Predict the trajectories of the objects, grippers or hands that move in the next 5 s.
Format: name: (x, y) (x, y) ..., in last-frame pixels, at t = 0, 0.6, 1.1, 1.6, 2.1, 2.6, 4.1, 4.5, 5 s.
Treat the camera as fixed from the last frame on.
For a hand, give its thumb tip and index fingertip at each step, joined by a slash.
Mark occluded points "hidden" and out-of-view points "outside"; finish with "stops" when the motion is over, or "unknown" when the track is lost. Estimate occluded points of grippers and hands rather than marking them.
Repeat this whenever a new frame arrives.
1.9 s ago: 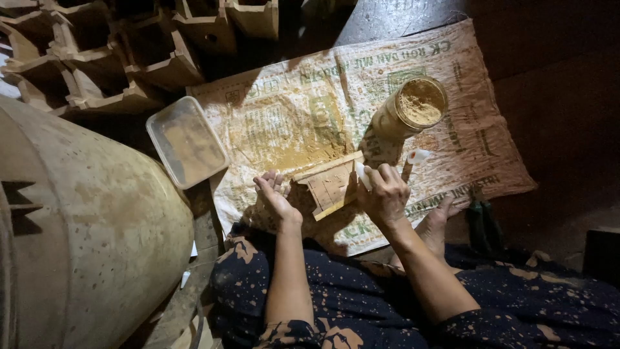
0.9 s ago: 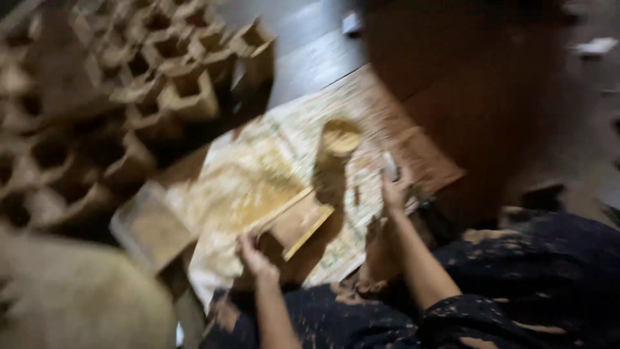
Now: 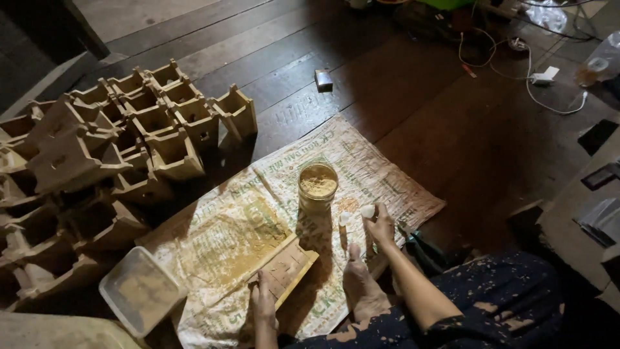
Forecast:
small wooden box frame: (285, 270) (269, 261) stops
left hand: (259, 268)/(260, 282) (251, 265)/(255, 265) (256, 265)/(259, 282) (261, 265)/(257, 288) (260, 264)/(262, 283) stops
right hand: (364, 216)/(372, 206) (330, 177)/(329, 177) (315, 184)/(317, 186) (310, 249)/(308, 247) (301, 267)/(299, 253) (302, 263)/(300, 247) (318, 243)/(316, 242) (298, 273)/(293, 260) (300, 271)/(298, 253)

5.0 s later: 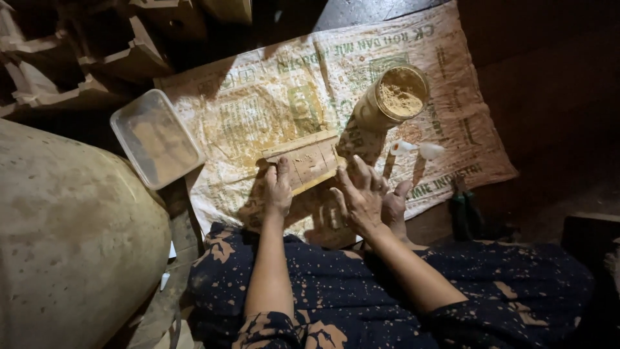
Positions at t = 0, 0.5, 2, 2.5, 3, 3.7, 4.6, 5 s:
left hand: (283, 159)/(288, 178) (285, 161)/(288, 179) (283, 162)/(288, 170) (282, 166)/(290, 176) (281, 159)/(287, 165) (281, 171)/(271, 157) (281, 167)/(282, 165) (279, 162)/(284, 164)
right hand: (333, 187)/(339, 168) (322, 196)/(324, 179) (319, 193)/(318, 178) (325, 187)/(326, 170) (350, 152)/(348, 144) (394, 96)/(398, 98) (305, 198)/(305, 182) (314, 192)/(314, 179)

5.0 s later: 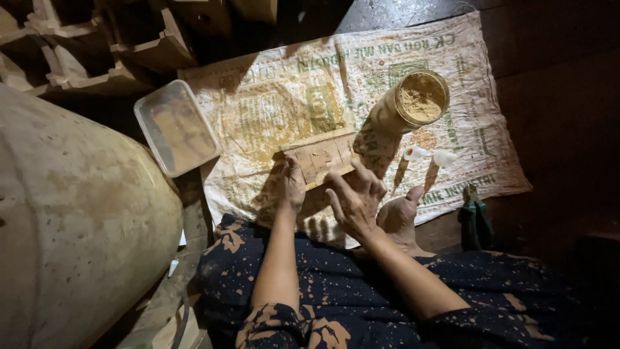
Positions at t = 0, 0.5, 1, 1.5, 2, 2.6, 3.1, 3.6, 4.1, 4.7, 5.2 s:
left hand: (295, 157)/(299, 159) (294, 157)/(297, 156) (287, 158)/(295, 157) (284, 155)/(296, 156) (278, 154)/(285, 154) (276, 152)/(297, 154) (281, 148)/(304, 157) (279, 138)/(316, 145) (278, 143)/(314, 139) (274, 145)/(303, 140) (282, 142)/(303, 143)
right hand: (328, 189)/(328, 176) (314, 196)/(318, 177) (316, 192)/(312, 180) (316, 158)/(322, 136) (354, 137)/(355, 127) (416, 95)/(419, 94) (311, 177)/(316, 170) (312, 171)/(318, 161) (306, 175)/(318, 160) (309, 169)/(317, 156) (314, 190)/(314, 182)

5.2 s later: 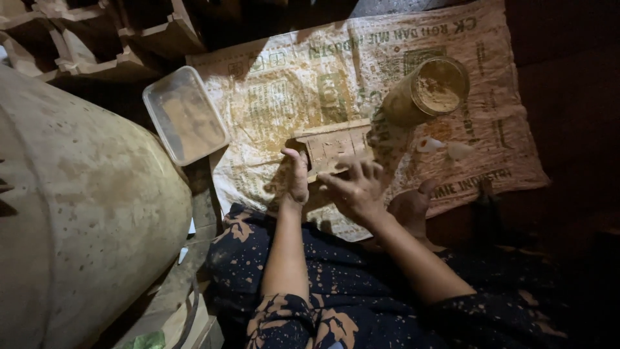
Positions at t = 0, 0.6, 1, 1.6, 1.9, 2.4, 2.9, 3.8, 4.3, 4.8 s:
left hand: (292, 136)/(313, 136) (288, 145)/(312, 157) (301, 138)/(305, 139) (303, 149)/(296, 139) (290, 147)/(298, 143) (305, 140)/(305, 131) (291, 146)/(303, 142) (300, 137)/(312, 131) (296, 138)/(307, 130) (285, 154)/(301, 145)
right hand: (323, 184)/(324, 177) (325, 152)/(329, 143) (332, 150)/(340, 140) (441, 94)/(447, 110) (375, 139)/(383, 145) (323, 174)/(329, 161) (326, 175)/(335, 161) (324, 176)/(326, 160) (328, 159)/(332, 151) (417, 97)/(417, 94)

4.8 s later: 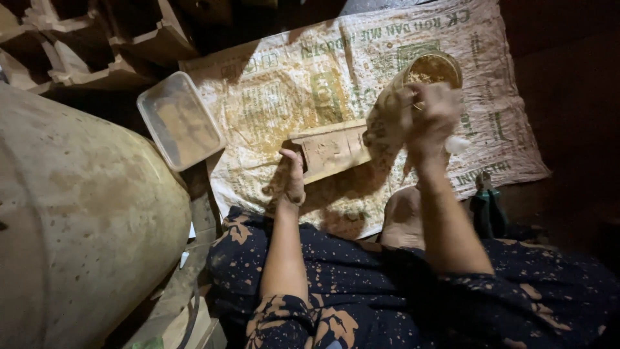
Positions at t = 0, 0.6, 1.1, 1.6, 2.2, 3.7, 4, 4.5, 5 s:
left hand: (281, 156)/(297, 147) (287, 150)/(293, 147) (292, 166)/(293, 159) (294, 162)/(297, 160) (298, 168)/(293, 160) (300, 166)/(299, 157) (297, 161)/(297, 153) (296, 163)/(297, 157) (297, 157)/(297, 151)
right hand: (409, 94)/(408, 91) (427, 107)/(426, 113) (380, 164)/(382, 162) (376, 165)/(389, 172) (379, 168)/(384, 161) (348, 180)/(338, 177) (345, 186)/(333, 180) (348, 183)/(337, 172) (355, 165)/(358, 158)

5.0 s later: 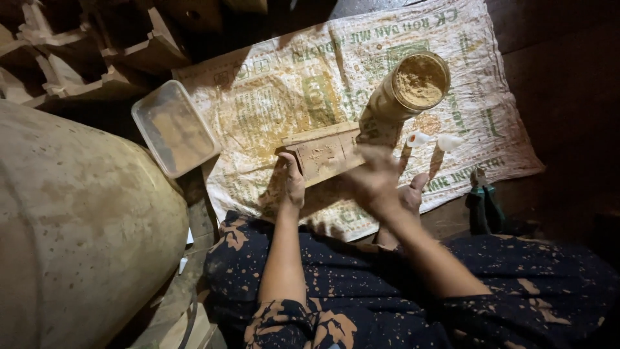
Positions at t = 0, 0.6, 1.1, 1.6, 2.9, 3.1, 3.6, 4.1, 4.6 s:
small white glue bottle: (449, 143) (449, 143) (449, 143) (449, 143) (447, 143) (451, 144) (466, 146) (337, 190) (327, 195)
left hand: (292, 158)/(293, 152) (282, 150)/(301, 160) (283, 150)/(294, 149) (286, 155)/(295, 157) (277, 155)/(301, 171) (277, 156)/(300, 170) (281, 151)/(309, 154) (299, 145)/(295, 139) (290, 144)/(295, 136)
right hand: (350, 165)/(352, 157) (423, 90)/(428, 98) (340, 170)/(340, 170) (345, 182)/(337, 177) (424, 150)/(436, 141) (443, 154)/(458, 152) (461, 144)/(465, 144) (338, 196)/(339, 184) (334, 197)/(333, 191)

